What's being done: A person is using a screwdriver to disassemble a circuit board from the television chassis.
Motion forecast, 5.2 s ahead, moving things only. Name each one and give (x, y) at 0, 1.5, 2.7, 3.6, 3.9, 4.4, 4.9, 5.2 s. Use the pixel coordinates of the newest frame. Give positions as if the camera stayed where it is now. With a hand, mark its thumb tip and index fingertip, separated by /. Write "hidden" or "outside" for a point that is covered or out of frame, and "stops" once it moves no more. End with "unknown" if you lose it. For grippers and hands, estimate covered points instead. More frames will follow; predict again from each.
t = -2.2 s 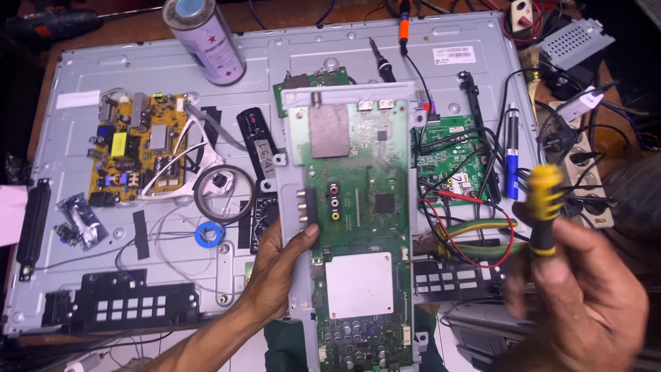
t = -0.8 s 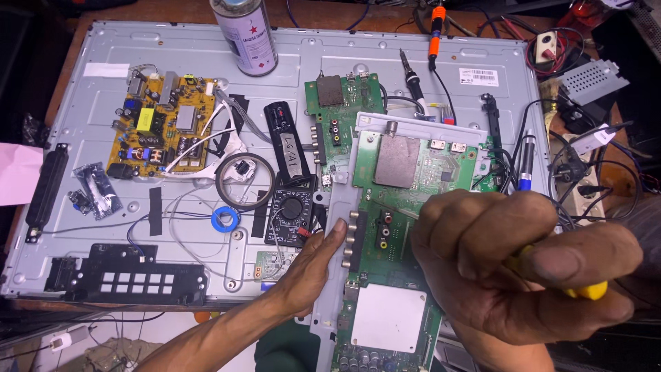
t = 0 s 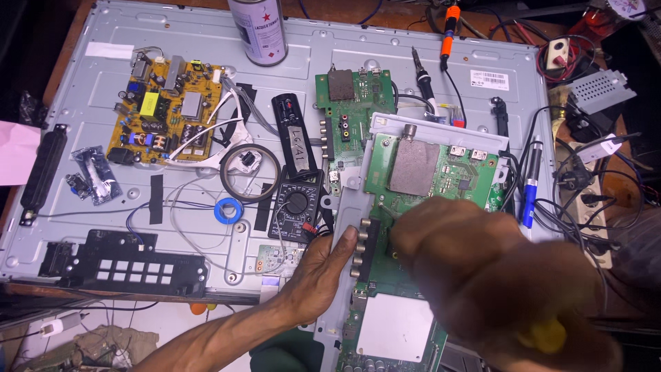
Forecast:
green circuit board on metal bracket: (407, 271) (400, 266) (389, 255) (302, 222) (289, 210) (328, 217) (333, 210) (337, 207)
yellow and black screwdriver: (501, 302) (433, 214) (406, 170) (581, 188) (506, 198) (498, 200) (505, 187) (501, 189)
left hand: (352, 236)/(373, 257) (343, 232)/(364, 251) (331, 221)/(359, 236) (234, 215)/(264, 207) (222, 211)/(234, 193) (265, 206)/(288, 195) (270, 203)/(291, 192) (273, 199)/(297, 189)
right hand: (540, 325)/(471, 338) (489, 208)/(399, 238) (430, 168)/(377, 191) (627, 209)/(543, 199) (526, 201)/(492, 204) (512, 205)/(479, 205) (511, 190)/(486, 193) (516, 190)/(483, 199)

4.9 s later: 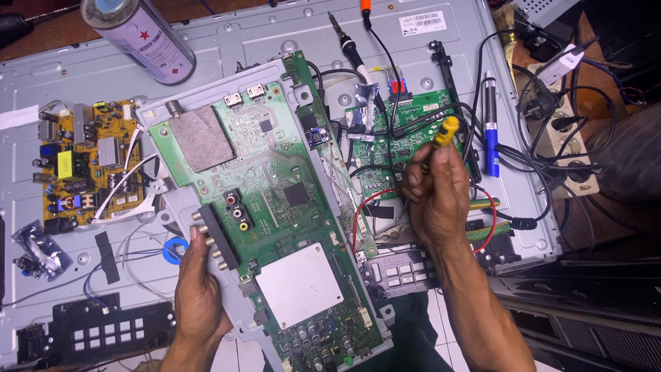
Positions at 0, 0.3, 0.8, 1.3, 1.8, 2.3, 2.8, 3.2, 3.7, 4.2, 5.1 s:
green circuit board on metal bracket: (274, 221) (275, 218) (293, 207) (317, 226) (330, 235) (340, 237) (342, 236) (342, 234) (343, 229) (346, 224) (330, 219)
yellow and black screwdriver: (437, 153) (432, 157) (544, 250) (526, 249) (506, 291) (489, 267) (471, 256) (499, 232) (494, 226) (514, 247) (522, 214)
left hand: (198, 238)/(223, 217) (198, 234)/(227, 213) (218, 217)/(247, 200) (246, 225)/(275, 216) (258, 230)/(285, 244) (274, 229)/(298, 220) (275, 226)/(301, 227) (274, 226)/(294, 227) (277, 221)/(305, 223) (280, 216)/(307, 222) (263, 218)/(293, 210)
right hand: (442, 156)/(420, 164) (447, 155)/(416, 172) (581, 273)/(507, 254) (555, 275)/(489, 257) (528, 324)/(451, 294) (523, 288)/(438, 294) (498, 264)/(430, 277) (523, 269)/(471, 232) (512, 250)/(472, 224) (536, 266)/(458, 262) (547, 226)/(493, 221)

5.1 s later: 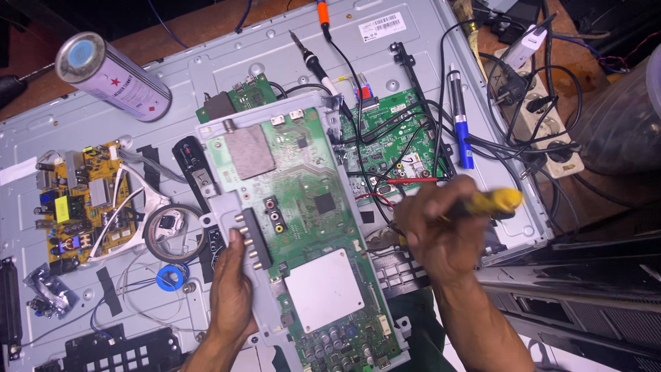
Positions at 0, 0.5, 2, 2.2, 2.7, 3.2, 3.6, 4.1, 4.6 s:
green circuit board on metal bracket: (304, 231) (293, 234) (250, 207) (257, 206) (295, 273) (330, 288) (362, 297) (366, 295) (372, 300)
yellow and black screwdriver: (460, 210) (397, 181) (490, 299) (492, 305) (507, 248) (471, 269) (482, 256) (499, 251) (511, 294)
left hand: (236, 238)/(267, 227) (223, 244)/(252, 232) (176, 228)/(204, 197) (182, 230)/(219, 199) (218, 269)/(227, 309) (267, 275)/(281, 306) (307, 274)/(306, 306) (312, 272)/(297, 307) (315, 277)/(302, 309)
right hand: (481, 220)/(437, 219) (406, 185)/(387, 188) (503, 323)/(456, 306) (511, 334)/(461, 310) (595, 298)/(531, 263) (566, 351)/(502, 288) (539, 327)/(495, 262) (553, 320)/(510, 258) (567, 332)/(457, 301)

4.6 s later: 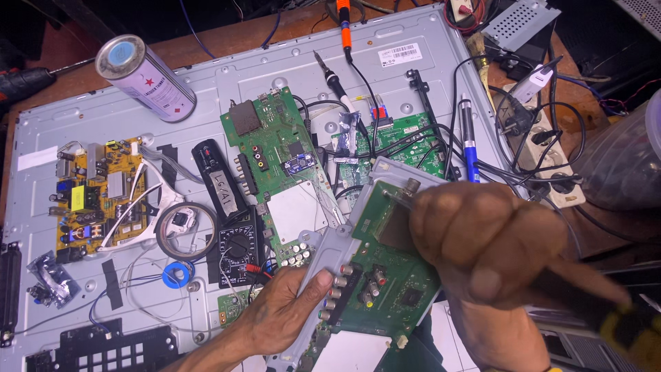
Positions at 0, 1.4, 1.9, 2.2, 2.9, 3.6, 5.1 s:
green circuit board on metal bracket: (380, 308) (378, 304) (380, 300) (378, 299) (365, 293) (296, 281) (300, 276)
yellow and black screwdriver: (537, 277) (517, 234) (531, 232) (542, 240) (547, 260) (443, 219) (428, 191)
left hand: (326, 280)/(309, 312) (328, 276)/(308, 308) (330, 273)/(311, 303) (329, 269)/(308, 302) (313, 271)/(313, 307) (227, 277)/(251, 302) (228, 271)/(266, 278)
right hand: (590, 300)/(482, 289) (579, 291)/(507, 219) (597, 246)/(486, 238) (540, 267)/(560, 239) (581, 309)/(557, 266) (455, 218)/(434, 222) (447, 191)/(421, 191)

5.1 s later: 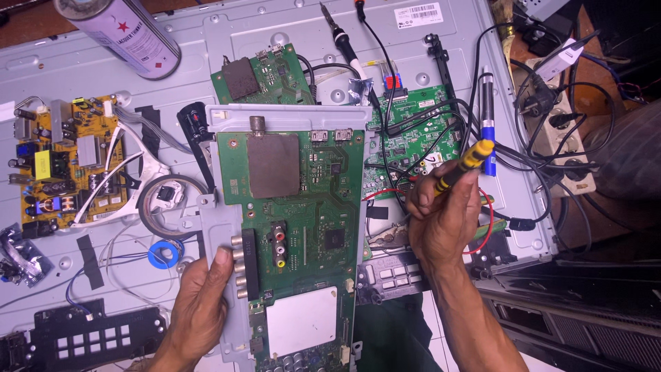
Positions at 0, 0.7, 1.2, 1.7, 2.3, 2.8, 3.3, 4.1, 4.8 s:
green circuit board on metal bracket: (303, 262) (302, 260) (304, 262) (303, 262) (296, 253) (277, 223) (268, 192) (273, 192) (272, 188)
yellow and black screwdriver: (451, 178) (454, 175) (446, 194) (468, 177) (475, 167) (498, 211) (549, 370) (533, 349) outside
left hand: (224, 257)/(265, 263) (224, 254)/(265, 265) (227, 256)/(263, 272) (225, 256)/(264, 268) (215, 245)/(258, 247) (194, 226)/(230, 218) (183, 203)/(219, 173) (189, 207)/(234, 180) (186, 204)/(229, 175)
right hand: (475, 179)/(442, 177) (469, 180)/(433, 182) (446, 215)/(426, 188) (447, 203)/(439, 169) (448, 196)/(430, 185) (456, 234)/(437, 219) outside outside outside

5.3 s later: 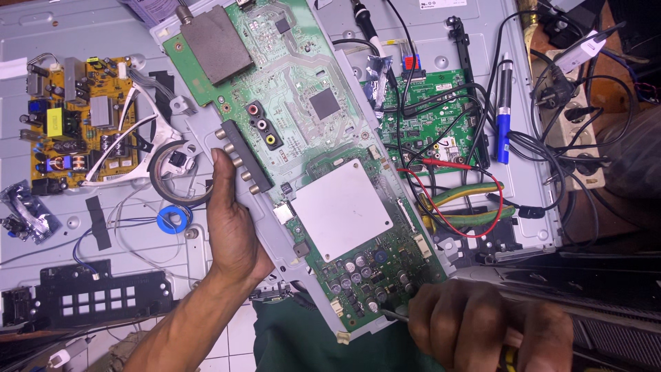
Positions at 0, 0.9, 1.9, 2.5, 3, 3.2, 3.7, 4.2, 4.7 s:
green circuit board on metal bracket: (307, 146) (312, 131) (320, 136) (319, 133) (317, 133) (316, 130) (313, 127) (308, 125) (301, 120)
yellow and black screwdriver: (508, 355) hidden hidden hidden (479, 347) (484, 349) (497, 339) (510, 328) (524, 317)
left hand: (219, 158)/(261, 131) (224, 149)/(272, 121) (236, 144)/(278, 120) (236, 143)/(280, 118) (235, 143)/(280, 117) (235, 141)/(283, 117) (233, 139)/(279, 114) (229, 138)/(275, 111) (221, 134)/(265, 110)
right hand: (540, 366)/outside outside outside/(463, 350) (486, 355)/(427, 357) (510, 360)/(432, 356) (491, 335)/(457, 342) (519, 351)/(454, 348) (488, 360)/(470, 352) (545, 350)/(553, 350)

